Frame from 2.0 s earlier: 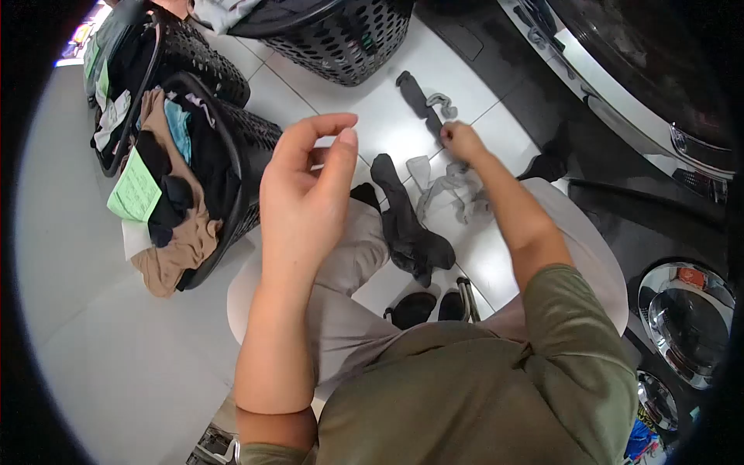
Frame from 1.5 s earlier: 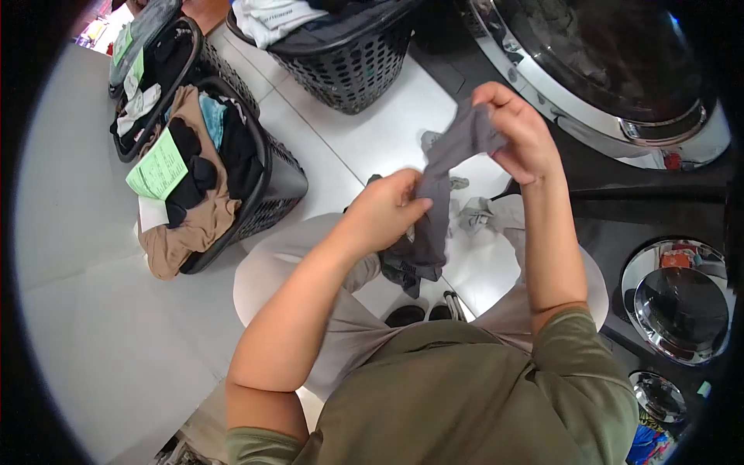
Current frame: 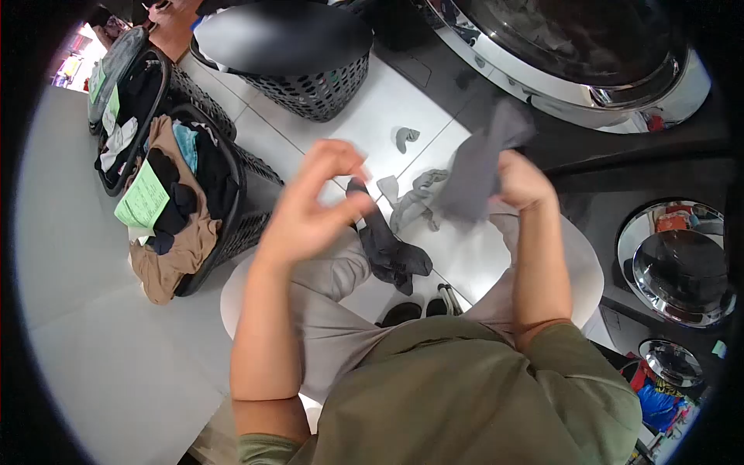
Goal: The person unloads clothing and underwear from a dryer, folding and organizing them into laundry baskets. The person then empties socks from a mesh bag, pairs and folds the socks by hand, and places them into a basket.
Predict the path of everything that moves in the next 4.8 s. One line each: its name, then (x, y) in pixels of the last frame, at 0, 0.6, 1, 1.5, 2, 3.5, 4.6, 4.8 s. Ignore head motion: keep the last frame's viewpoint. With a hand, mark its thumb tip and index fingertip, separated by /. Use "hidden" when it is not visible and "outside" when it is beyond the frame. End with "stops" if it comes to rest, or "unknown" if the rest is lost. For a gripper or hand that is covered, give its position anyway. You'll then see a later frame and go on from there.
dark grey sock: (479, 163) (374, 232) stops
pair of white and grey socks: hidden (439, 210) (415, 197) (514, 100) (445, 118) (431, 148) (401, 147) (385, 152)
left hand: (365, 201)/(361, 176) (375, 242)/(366, 206) (389, 201)/(367, 155) (383, 163)/(388, 162) (358, 125)/(355, 120) (362, 144)/(374, 144) (372, 164)/(356, 110) (380, 174)/(372, 130)
right hand: (481, 173)/(471, 163) (435, 216)/(438, 211) (411, 180)/(406, 178) (557, 69)/(545, 61) (538, 86)/(518, 74) (519, 155)/(501, 87) (440, 119)/(437, 116) (379, 165)/(389, 147)

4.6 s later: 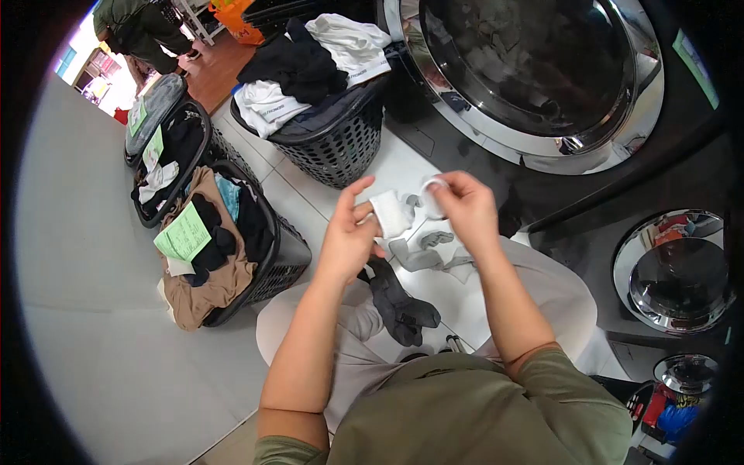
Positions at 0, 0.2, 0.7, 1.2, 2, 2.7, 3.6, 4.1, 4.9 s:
pair of white and grey socks: (407, 209) (395, 214) (388, 206) (391, 72) hidden hidden (317, 41) stops
light grey ankle sock: (436, 238) (436, 238) (436, 238) (436, 238) (436, 238) (403, 239) (354, 213) (388, 192) (351, 196)
left hand: (384, 221)/(372, 181) (391, 229)/(385, 196) (363, 202)/(372, 204) (341, 200)/(343, 195) (354, 217)/(352, 211) (374, 214)/(369, 205) (280, 187)/(291, 180) (296, 195)/(318, 185) (336, 187)/(334, 182)
right hand: (434, 186)/(432, 184) (390, 223)/(398, 209) (415, 203)/(397, 202) (392, 88)/(405, 65) (283, 60)/(289, 44) (411, 239)/(410, 234) (411, 204)/(391, 218) (460, 165)/(429, 167) (409, 206)/(408, 205)

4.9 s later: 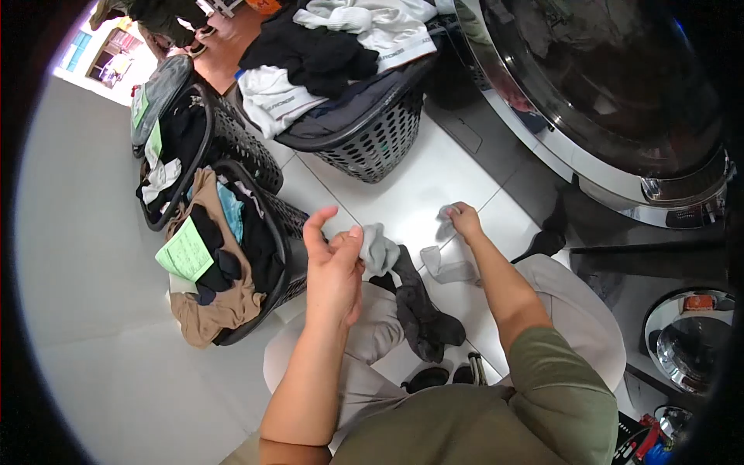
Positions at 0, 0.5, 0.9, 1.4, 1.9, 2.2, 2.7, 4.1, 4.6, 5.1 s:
light grey ankle sock: (377, 249) (430, 305) (421, 358) (453, 376) (444, 338) (458, 353) (437, 340) (466, 389) (481, 372) (487, 340)
light grey ankle sock: (446, 221) (500, 232) (468, 299) (515, 319) (457, 300) (465, 314) (443, 304) (475, 349) (480, 337) (485, 314)
left hand: (357, 229)/(356, 216) (434, 278)/(429, 266) (419, 301)/(436, 291) (404, 294)/(433, 296) (357, 298)/(389, 309) (376, 312)/(407, 335) (372, 279)/(403, 292) (434, 354)/(464, 351) (448, 365)/(441, 350) (442, 337)/(437, 327)
right hand: (447, 213)/(446, 210) (533, 209)/(532, 225) (522, 303)/(509, 277) (644, 288)/(605, 298) (527, 256)/(515, 259) (541, 248)/(533, 250) (495, 276)/(470, 269) (548, 283)/(528, 287) (522, 364)/(522, 360) (532, 342)/(527, 337)

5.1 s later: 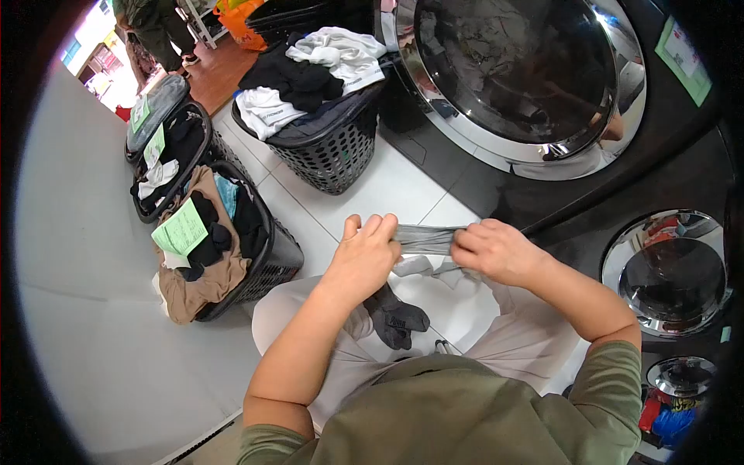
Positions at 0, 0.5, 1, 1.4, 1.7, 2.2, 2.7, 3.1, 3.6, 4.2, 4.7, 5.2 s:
light grey ankle sock: (425, 241) (414, 224) (409, 229) (362, 145) (292, 24) hidden hidden hidden hidden (300, 56) stops
light grey ankle sock: (425, 238) (417, 224) (411, 229) (362, 145) (292, 24) hidden hidden hidden hidden (300, 56) stops
white sock with grey sole: (453, 270) (453, 270) (453, 270) (453, 270) (453, 270) (453, 270) (395, 231) (357, 206) (343, 210) (357, 204) (373, 209) (370, 210)
white sock with grey sole: (412, 266) (412, 266) (412, 266) (412, 266) (412, 266) (412, 266) (412, 266) (412, 266) (400, 217) (401, 196) (380, 210) (380, 210)
left hand: (396, 263)/(391, 254) (388, 204)/(390, 204) (362, 189)/(377, 204) (309, 183)/(317, 188) (359, 191)/(358, 189) (312, 193)/(316, 186) (400, 223)/(391, 203) (359, 207)/(358, 207) (333, 197)/(331, 197) (348, 195)/(349, 191) (369, 196)/(379, 193) (370, 201)/(362, 207)
right hand: (470, 258)/(463, 253) (449, 222)/(442, 223) (438, 227)/(431, 209) (370, 116)/(362, 110) (309, 19)/(314, 15) (435, 232)/(433, 229) (401, 234)/(402, 227) (392, 193)/(392, 201) (411, 207)/(410, 197) (412, 184)/(408, 180) (379, 191)/(386, 180) (379, 208)/(381, 204)

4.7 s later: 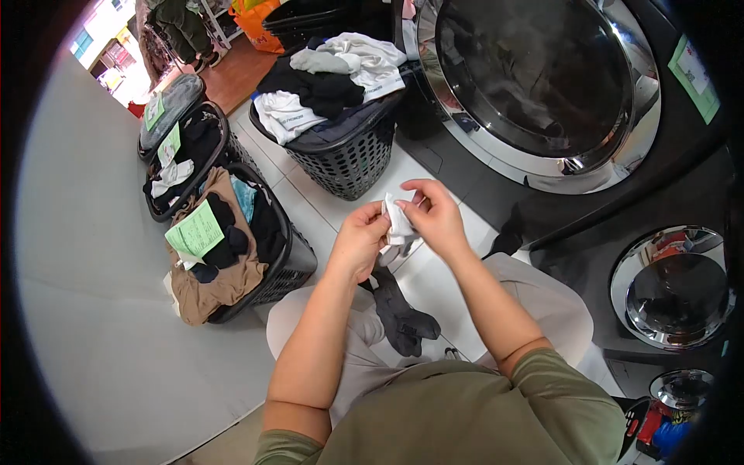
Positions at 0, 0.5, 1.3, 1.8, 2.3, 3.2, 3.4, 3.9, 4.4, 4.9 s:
dark grey sock: (391, 296) (391, 296) (391, 296) (391, 296) (391, 296) (391, 296) (391, 296) (395, 255) (323, 245) (324, 245)
white sock with grey sole: (396, 221) (395, 222) (402, 280) (480, 325) (481, 311) hidden hidden hidden hidden hidden
white sock with grey sole: (402, 221) (401, 222) (406, 283) (488, 334) (488, 319) hidden hidden hidden hidden hidden
dark grey sock: hidden hidden hidden hidden hidden hidden hidden (381, 304) (381, 304) (370, 272)
left hand: (392, 208)/(401, 204) (393, 212)/(385, 217) (393, 214)/(391, 214) (459, 250)/(467, 259) (462, 258)/(462, 255) (286, 191)/(292, 184) (285, 196)/(290, 188) (317, 210)/(323, 203) (317, 218)/(315, 217) (289, 221)/(301, 209)
right hand: (402, 202)/(408, 192) (401, 219)/(402, 215) (400, 259)/(392, 275) (477, 339)/(466, 334) (494, 332)/(489, 295) (351, 54)/(355, 46) (395, 201)/(400, 199) (404, 252)/(402, 245) (376, 272)/(380, 274) (380, 251)/(377, 238)

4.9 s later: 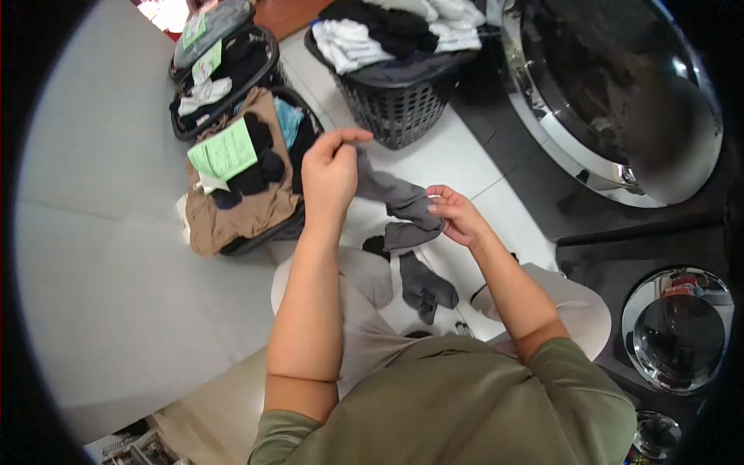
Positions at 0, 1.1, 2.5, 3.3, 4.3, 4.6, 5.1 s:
dark grey sock: (381, 186) (699, 305) (402, 204) (406, 206) (709, 326) (716, 258) (626, 405)
dark grey sock: (415, 227) (524, 213) (420, 188) (389, 191) (590, 262) (607, 243) (589, 323)
dark grey socks with black logo: (429, 291) (429, 291) (429, 291) (511, 202) (601, 254) (619, 236) (599, 322)
black laundry basket of black and white clothes: (393, 72) (393, 72) (393, 72) (393, 72) (412, 53) (413, 63) (459, 166)
left hand: (346, 151)/(363, 141) (441, 185)/(421, 183) (394, 133)/(389, 131) (384, 139)/(376, 130) (452, 87)/(437, 66) (422, 90)/(425, 76) (444, 235)/(456, 219)
right hand: (430, 206)/(428, 192) (562, 232)/(569, 229) (448, 251)/(456, 253) (515, 191)/(507, 175) (601, 252)/(608, 243) (619, 245)/(622, 236) (615, 310)/(616, 304)

